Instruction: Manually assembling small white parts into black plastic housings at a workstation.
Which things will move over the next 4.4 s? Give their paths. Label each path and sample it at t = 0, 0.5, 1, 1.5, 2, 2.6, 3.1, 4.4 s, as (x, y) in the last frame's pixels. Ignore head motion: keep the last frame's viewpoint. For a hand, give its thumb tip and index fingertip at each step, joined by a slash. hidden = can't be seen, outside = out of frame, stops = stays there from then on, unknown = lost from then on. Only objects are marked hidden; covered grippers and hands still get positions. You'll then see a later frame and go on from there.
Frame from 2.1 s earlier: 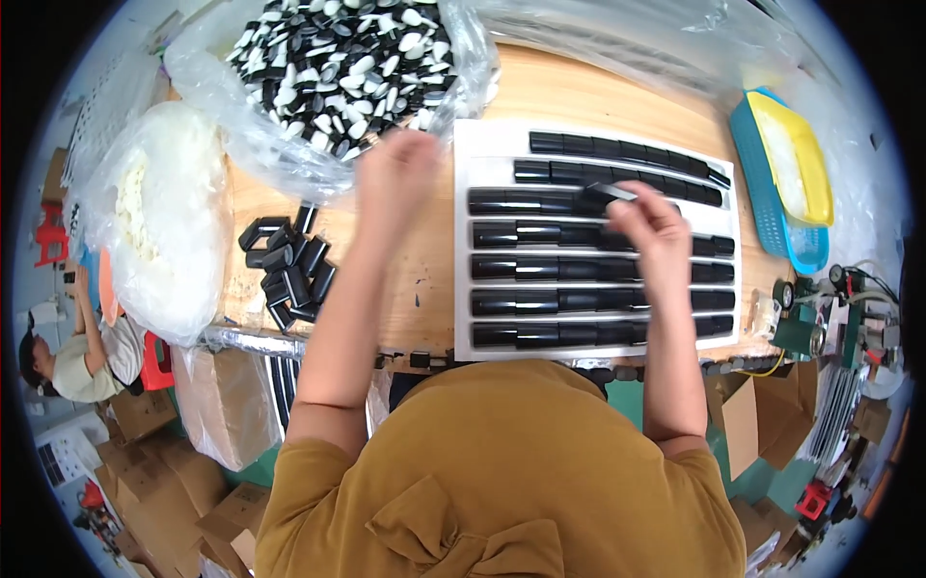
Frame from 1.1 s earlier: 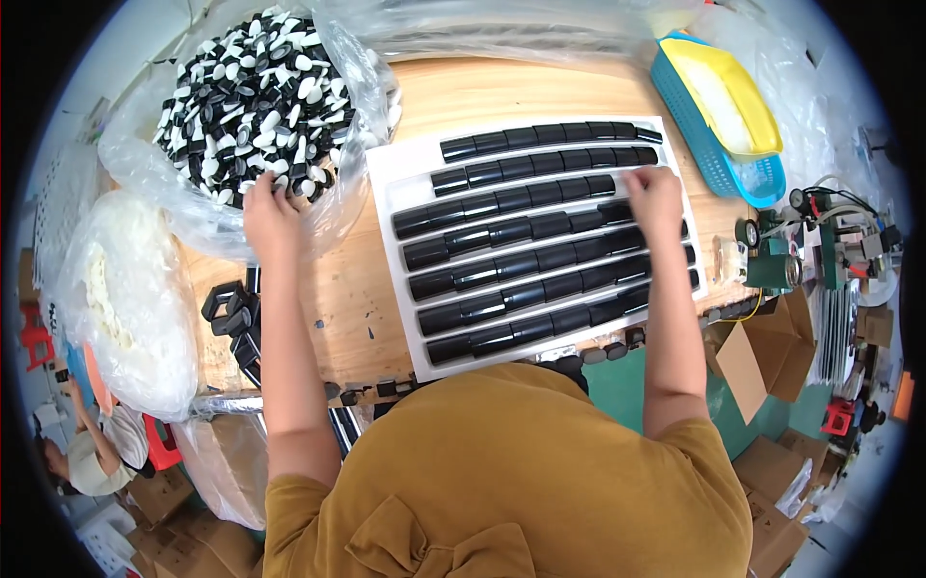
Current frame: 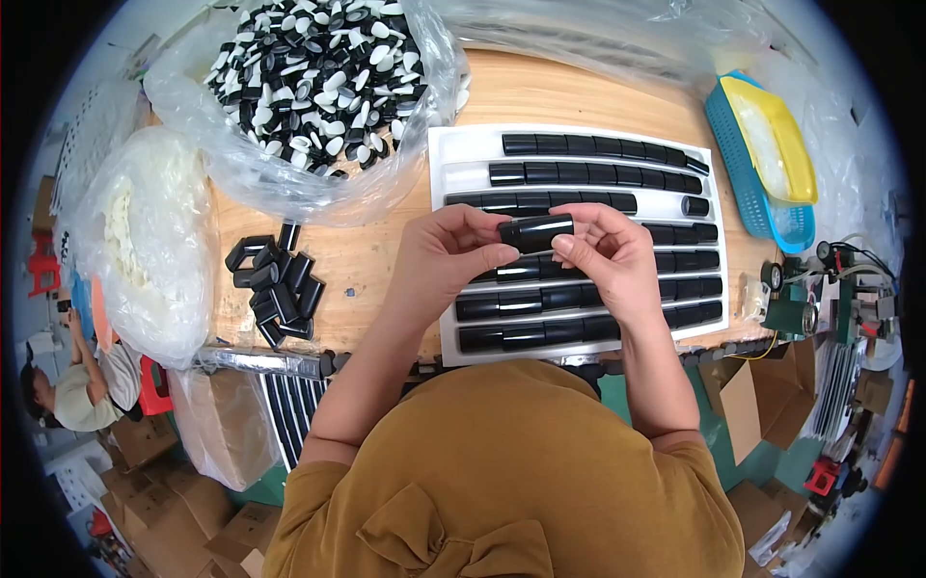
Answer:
glossy black plastic housing: (544, 233) (551, 230) (551, 233) (548, 226) (547, 232) (532, 220) (536, 205) (679, 209)
left hand: (512, 255)/(508, 222) (516, 253)/(513, 223) (521, 254)/(513, 232) (514, 247)/(499, 224) (514, 252)/(509, 227) (501, 225)/(503, 210) (500, 221)/(508, 203) (372, 167)/(373, 163)
right hand: (559, 240)/(555, 212) (565, 238)/(559, 208) (563, 242)/(559, 211) (564, 232)/(558, 203) (560, 241)/(554, 208) (547, 219)/(539, 195) (523, 246)/(548, 175) (663, 214)/(702, 209)

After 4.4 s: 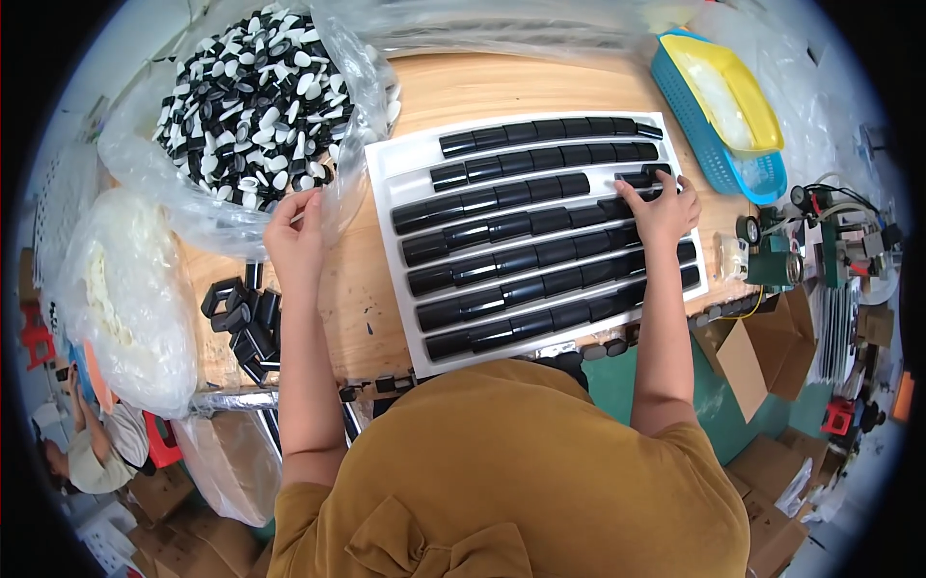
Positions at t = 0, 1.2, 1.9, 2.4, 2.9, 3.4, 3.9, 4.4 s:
glossy black plastic housing: hidden (577, 179) (506, 182) (487, 200) (472, 212) (465, 222) (459, 254) (465, 259)
white brush head with black base: hidden (313, 179) (402, 222) (452, 240) (440, 240) (454, 261) (462, 291) (471, 297)
left hand: (316, 196)/(317, 191) (319, 181)/(306, 169) (403, 232)/(392, 211) (447, 257)/(446, 232) (441, 248)/(438, 227) (455, 273)/(443, 216) (465, 328)/(450, 214) (466, 329)/(450, 224)
right hand: (621, 187)/(661, 175) (567, 183)/(593, 166) (514, 185)/(516, 158) (494, 204)/(506, 169) (482, 217)/(493, 184) (475, 219)/(475, 190) (475, 303)/(461, 212) (482, 315)/(461, 220)

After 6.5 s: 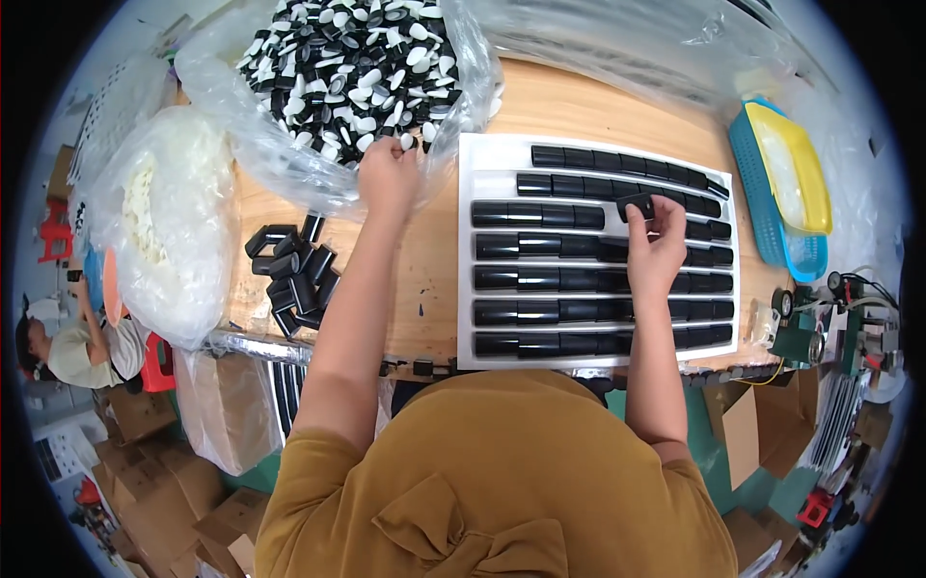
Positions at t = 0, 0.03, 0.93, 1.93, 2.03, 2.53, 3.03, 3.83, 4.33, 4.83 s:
glossy black plastic housing: (635, 207) (638, 206) (571, 205) (564, 219) (564, 219) (559, 210) (553, 237) (557, 254) (648, 221) hidden
white brush head with black base: (405, 143) (403, 144) (538, 231) (535, 243) (534, 242) (540, 241) (544, 277) (548, 289) hidden hidden
left hand: (416, 153)/(400, 152) (414, 152)/(398, 153) (525, 245)/(526, 218) (528, 236)/(530, 230) (528, 235)/(529, 228) (530, 236)/(530, 221) (538, 290)/(542, 194) (545, 295)/(546, 220) (436, 182)/(437, 166) (392, 155)/(392, 147)
right hand: (629, 209)/(648, 202) (634, 206)/(653, 199) (577, 210)/(589, 188) (576, 218)/(586, 200) (575, 218)/(585, 198) (540, 252)/(575, 184) (546, 297)/(558, 197) (544, 304)/(559, 226) (630, 228)/(672, 224) (590, 218)/(614, 217)

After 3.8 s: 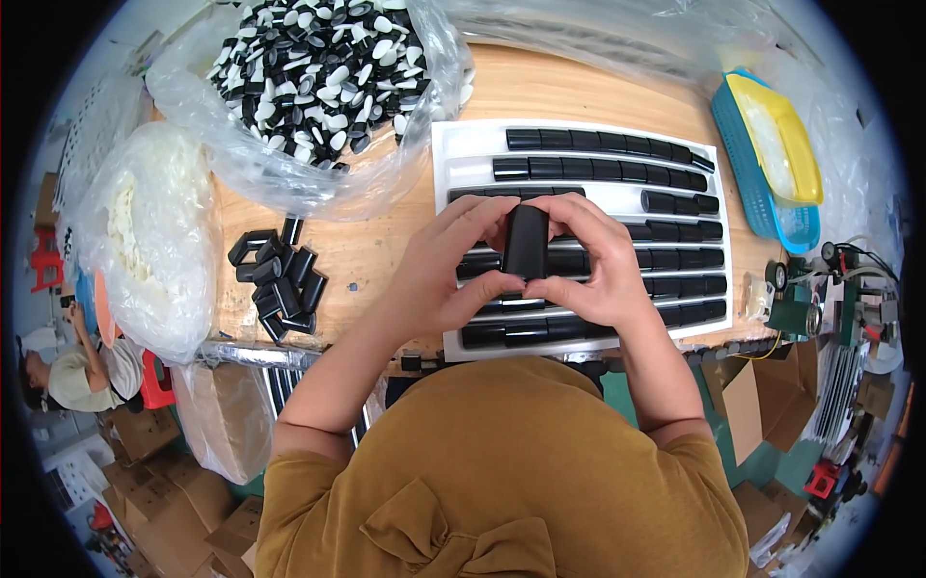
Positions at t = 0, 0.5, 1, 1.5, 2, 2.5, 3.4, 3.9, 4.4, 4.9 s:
glossy black plastic housing: (527, 240) (627, 197) hidden hidden hidden (621, 200) stops
glossy black plastic housing: (570, 192) (570, 192) (569, 198) (593, 183) (537, 185) (526, 213) (517, 227) (529, 240) (502, 211) (499, 225)
white brush head with black base: hidden hidden hidden (383, 135) (502, 222) (508, 249) (514, 266) (526, 279) (526, 244) (532, 234)
left hand: (520, 283)/(515, 205) (404, 177)/(403, 160) (359, 154)/(359, 146) (392, 144)/(382, 137) (499, 249)/(492, 190) (513, 259)/(503, 183) (512, 295)/(509, 182) (519, 314)/(516, 194) (529, 277)/(477, 181) (480, 228)/(479, 189)
right hand: (521, 292)/(530, 210) (609, 206)/(653, 198) (567, 199)/(591, 196) (590, 184)/(608, 168) (548, 190)/(558, 156) (537, 218)/(537, 182) (519, 292)/(522, 185) (526, 302)/(531, 188) (533, 256)/(536, 209) (532, 244)/(530, 226)

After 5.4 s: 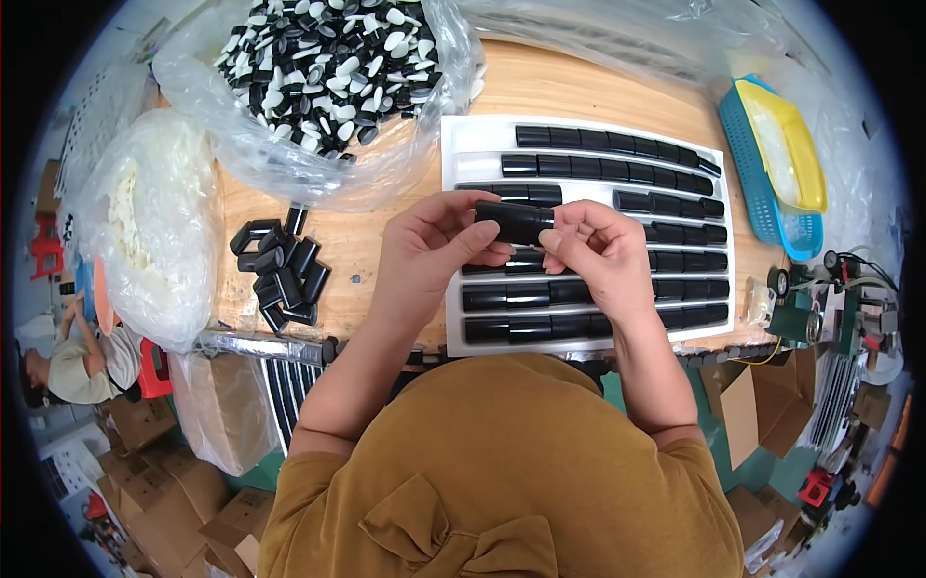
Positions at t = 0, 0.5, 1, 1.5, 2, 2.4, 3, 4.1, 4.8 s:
glossy black plastic housing: (511, 223) (506, 208) (515, 219) (533, 256) (572, 216) (599, 200) hidden hidden hidden
glossy black plastic housing: (546, 195) (546, 195) (546, 195) (546, 195) (546, 195) (546, 195) (535, 189) (531, 186) (515, 199)
white brush head with black base: (547, 227) (537, 230) (527, 254) (525, 292) hidden hidden hidden hidden hidden
left hand: (489, 225)/(494, 199) (489, 204)/(487, 174) (514, 273)/(508, 175) (517, 300)/(539, 212) (476, 226)/(477, 184) (423, 193)/(427, 178) (358, 140)/(353, 136) (471, 212)/(483, 194) (478, 208)/(493, 205)
right hand: (548, 235)/(547, 221) (538, 231)/(534, 228) (530, 260)/(532, 210) (547, 284)/(550, 214) (564, 238)/(600, 218) (584, 208)/(628, 206) (539, 197)/(563, 184) (555, 192)/(554, 163) (543, 202)/(541, 174)

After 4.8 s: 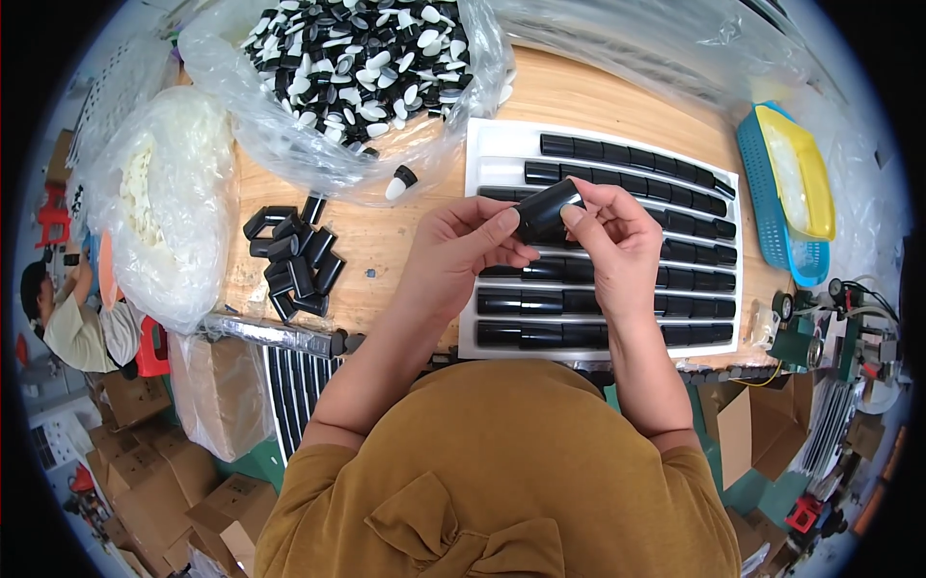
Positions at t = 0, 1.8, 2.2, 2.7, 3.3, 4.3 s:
glossy black plastic housing: (550, 207) (543, 282) (578, 212) (579, 209) hidden hidden
glossy black plastic housing: (532, 202) (532, 202) (532, 202) (532, 202) (533, 201) (543, 226)
white brush head with black base: (519, 225) (538, 308) hidden hidden hidden hidden
white brush head with black base: (399, 182) (399, 182) (399, 182) (399, 182) (403, 173) (509, 226)
left hand: (505, 212)/(518, 210) (525, 308)/(546, 254) (436, 180)/(437, 169) (366, 172)/(368, 164) (410, 182)/(399, 165) (507, 242)/(509, 211)
right hand: (569, 212)/(569, 185) (545, 315)/(555, 260) (556, 222)/(605, 214) (570, 206)/(594, 193) (536, 206)/(548, 194) (548, 229)/(544, 213)

